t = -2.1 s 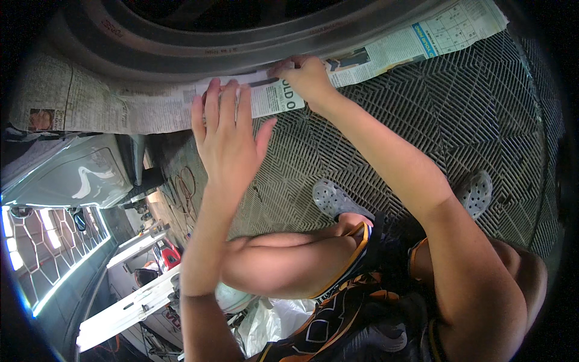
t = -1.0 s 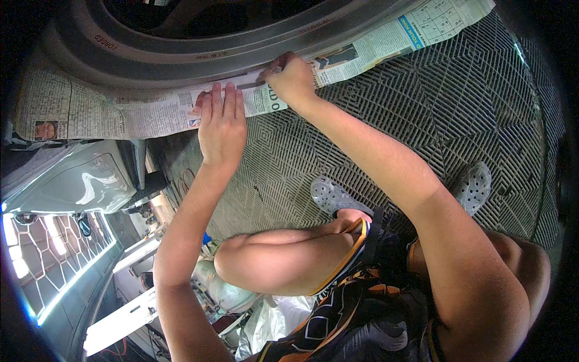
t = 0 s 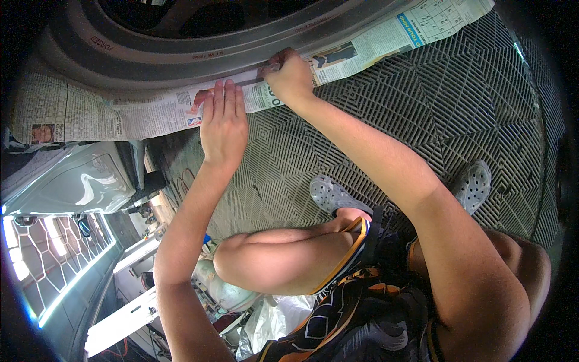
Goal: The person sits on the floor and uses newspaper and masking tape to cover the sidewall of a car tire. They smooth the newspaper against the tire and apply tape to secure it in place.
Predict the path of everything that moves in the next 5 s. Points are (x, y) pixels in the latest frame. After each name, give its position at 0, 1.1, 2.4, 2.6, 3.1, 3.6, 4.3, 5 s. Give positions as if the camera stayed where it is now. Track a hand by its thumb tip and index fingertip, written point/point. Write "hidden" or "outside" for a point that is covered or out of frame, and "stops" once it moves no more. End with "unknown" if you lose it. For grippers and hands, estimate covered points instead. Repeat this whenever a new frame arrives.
left hand: (235, 110)/(234, 88) (237, 108)/(237, 83) (234, 113)/(239, 85) (244, 113)/(246, 88) (241, 111)/(244, 83) (241, 109)/(243, 83) (249, 109)/(254, 81) (265, 132)/(256, 112)
right hand: (261, 72)/(274, 63) (265, 68)/(278, 61) (257, 73)/(280, 58) (256, 72)/(279, 61) (257, 70)/(279, 61) (259, 69)/(278, 61) (270, 69)/(284, 61) (275, 66)/(287, 56)

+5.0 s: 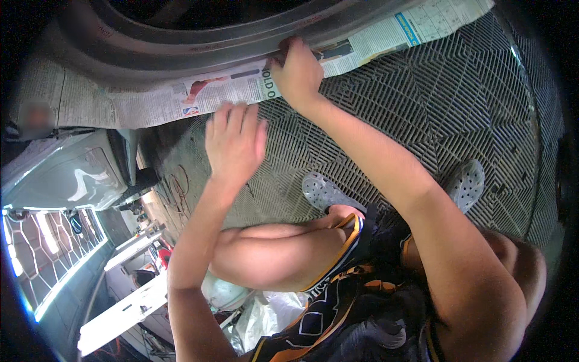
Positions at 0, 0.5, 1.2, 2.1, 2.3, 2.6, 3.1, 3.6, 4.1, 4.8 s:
left hand: (259, 126)/(250, 105) (211, 97)/(201, 90) (157, 94)/(157, 92) (101, 118)/(96, 118) (104, 119)/(89, 124) (104, 116)/(86, 123) (103, 119)/(96, 122) unknown
right hand: (270, 61)/(283, 52) (235, 86)/(225, 74) (200, 100)/(185, 83) (113, 119)/(114, 97) (96, 115)/(91, 92) (70, 104)/(73, 89) unknown

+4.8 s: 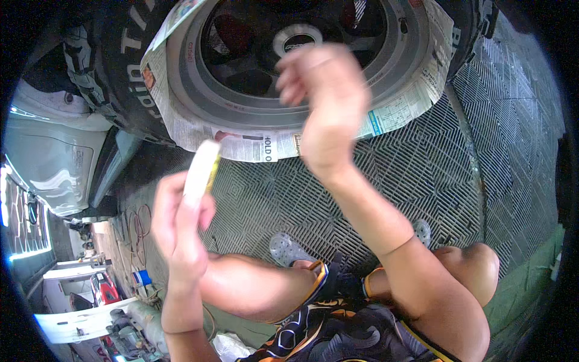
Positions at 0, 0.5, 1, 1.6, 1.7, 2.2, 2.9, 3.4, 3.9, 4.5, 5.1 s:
roll of masking tape: (203, 172) (248, 135) (235, 137) (240, 135) (246, 140) (241, 138) (246, 146) (281, 157) (276, 170) (285, 170) (268, 178)
left hand: (182, 195)/(194, 180) (225, 160)/(235, 142) (229, 161)/(239, 139) (233, 169)/(241, 144) (238, 169)/(248, 145) (238, 161)/(248, 140) (231, 150)/(229, 126) (237, 150)/(241, 142) (245, 157)/(251, 158) (247, 161)/(250, 158) (236, 162)/(242, 167)
right hand: (301, 65)/(288, 71) (245, 136)/(237, 122) (260, 122)/(253, 107) (258, 126)/(250, 110) (258, 128)/(253, 113) (245, 143)/(251, 146) (249, 143)/(240, 126) (246, 121)/(246, 118) (253, 122)/(252, 116) (262, 114)/(259, 107) (252, 72)/(252, 51)

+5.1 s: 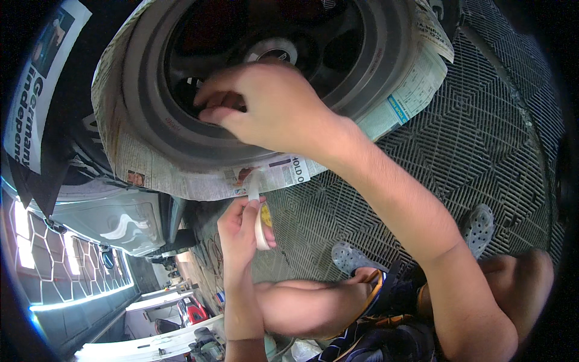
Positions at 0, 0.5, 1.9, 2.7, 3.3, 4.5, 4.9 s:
roll of masking tape: (263, 225) (257, 236) (266, 221) (338, 243) (350, 248) stops
strip of masking tape: (253, 186) (261, 202) (259, 190) (243, 180) (198, 141) (130, 108) (132, 108)
left hand: (256, 201)/(266, 202) (258, 212)/(265, 212) (240, 202)/(254, 193) (338, 256)/(342, 251) (208, 178)/(186, 169) (137, 126)/(131, 123) (160, 172)/(156, 168)
right hand: (214, 135)/(211, 109) (272, 193)/(265, 189) (270, 142)/(260, 158) (257, 146)/(248, 146) (197, 100)/(185, 96) (145, 82)/(135, 75) (157, 144)/(153, 131)

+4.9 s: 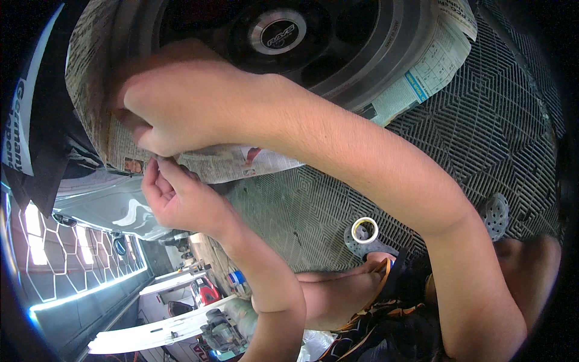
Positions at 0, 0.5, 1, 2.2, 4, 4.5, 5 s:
strip of masking tape: (124, 96) (126, 95) (110, 97) (109, 86) (112, 95) (117, 89) (127, 107)
left hand: (160, 160)/(156, 155) (140, 118)/(140, 118) (127, 118)/(109, 116) (117, 135)/(105, 109) (118, 109)/(112, 112) (118, 104)/(108, 107) (148, 129)/(146, 126)
right hand: (152, 131)/(148, 117) (130, 72)/(129, 57) (109, 87)/(110, 70) (113, 80)/(111, 63) (128, 78)/(124, 64) (132, 70)/(127, 59) (140, 109)/(125, 95)

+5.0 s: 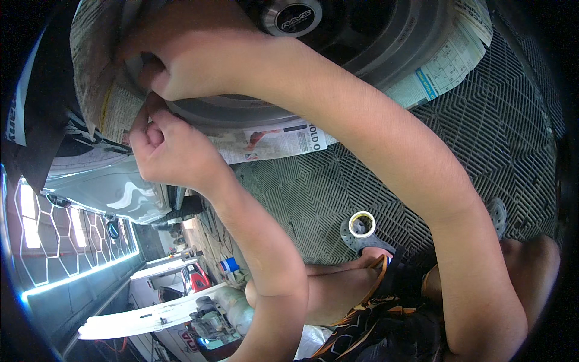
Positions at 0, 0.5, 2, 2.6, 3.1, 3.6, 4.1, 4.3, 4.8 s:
strip of masking tape: (132, 77) (128, 51) (117, 57) (117, 58) (119, 54) (120, 53) (118, 57) stops
left hand: (152, 101)/(150, 98) (133, 82)/(127, 81) (119, 85)/(109, 81) (122, 79)/(111, 80) (120, 71)/(113, 73) (118, 72)/(110, 75) (122, 71)/(112, 77) (123, 67)/(117, 76) (125, 77)/(126, 81)

